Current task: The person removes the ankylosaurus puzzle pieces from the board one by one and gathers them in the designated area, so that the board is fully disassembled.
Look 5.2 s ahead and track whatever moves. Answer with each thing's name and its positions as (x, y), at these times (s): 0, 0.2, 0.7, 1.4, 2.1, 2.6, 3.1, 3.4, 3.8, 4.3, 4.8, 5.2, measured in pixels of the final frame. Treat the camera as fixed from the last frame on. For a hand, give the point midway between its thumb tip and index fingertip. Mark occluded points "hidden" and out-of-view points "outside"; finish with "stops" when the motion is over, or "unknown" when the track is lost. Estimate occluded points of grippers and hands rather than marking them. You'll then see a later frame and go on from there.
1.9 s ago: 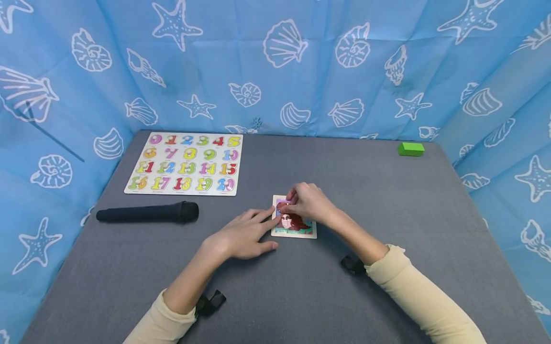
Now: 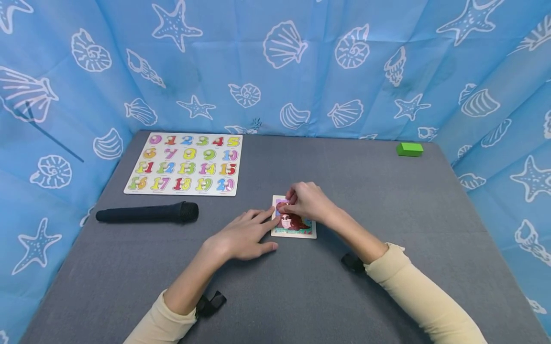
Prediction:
purple corner puzzle piece with red-brown patch: (282, 204) (282, 204) (282, 204) (282, 204) (282, 204) (282, 204) (282, 204) (281, 204) (281, 203) (282, 203) (283, 202) (294, 195)
right hand: (289, 206) (289, 208) (289, 208) (290, 207) (289, 207) (287, 205) (288, 206) (289, 206) (289, 206) (289, 205) (289, 202) (300, 194)

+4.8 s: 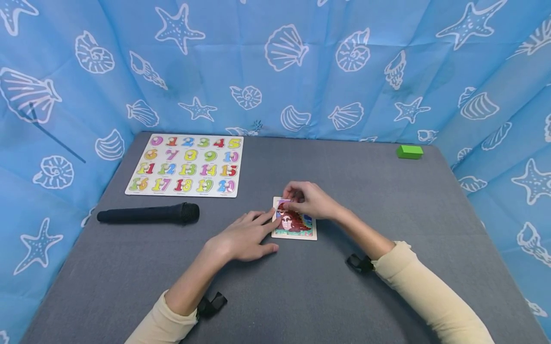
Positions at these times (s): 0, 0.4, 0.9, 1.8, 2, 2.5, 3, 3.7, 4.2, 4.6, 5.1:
purple corner puzzle piece with red-brown patch: (284, 204) (295, 197) (326, 194) (331, 197) (331, 198) (331, 198) hidden hidden hidden hidden hidden
right hand: (290, 204) (301, 195) (330, 192) (336, 196) (337, 196) (336, 196) (320, 201) (292, 206) stops

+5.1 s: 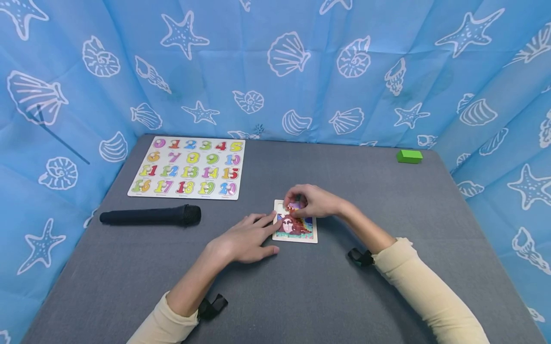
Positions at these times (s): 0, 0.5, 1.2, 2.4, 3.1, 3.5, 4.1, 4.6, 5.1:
purple edge puzzle piece with dinosaur spikes: (294, 206) (296, 206) (318, 200) (346, 201) stops
right hand: (294, 212) (298, 209) (323, 201) (349, 201) (351, 200) (332, 203) (308, 214) stops

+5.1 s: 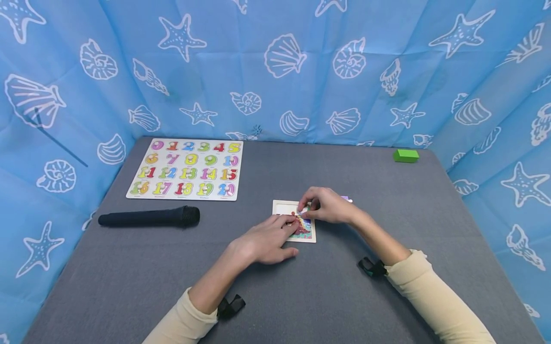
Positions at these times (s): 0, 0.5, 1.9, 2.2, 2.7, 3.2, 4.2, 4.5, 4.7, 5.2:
blue, white and green corner puzzle piece: (303, 210) (304, 208) (329, 201) (343, 200) (358, 200) stops
right hand: (306, 214) (306, 211) (333, 200) (348, 197) (363, 198) (361, 199) (339, 205) (324, 208) (312, 210) (289, 215)

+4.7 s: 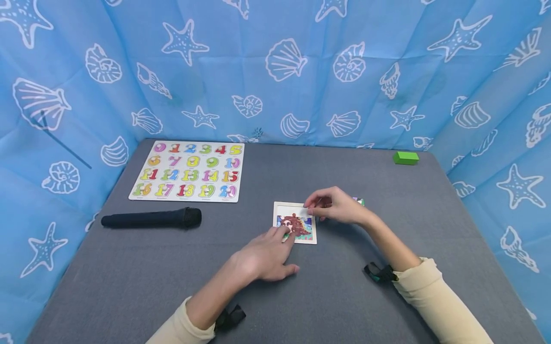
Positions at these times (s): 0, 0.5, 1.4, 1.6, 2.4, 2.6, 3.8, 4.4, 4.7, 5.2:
blue and pink edge puzzle piece: (282, 221) (282, 221) (282, 220) (284, 220) (288, 218) (294, 216) (331, 215) stops
left hand: (303, 250) (296, 255) (292, 254) stops
right hand: (313, 211) (290, 216) (287, 222) (287, 221) (293, 217) (301, 214) (336, 214) (336, 214) (336, 214) (327, 209)

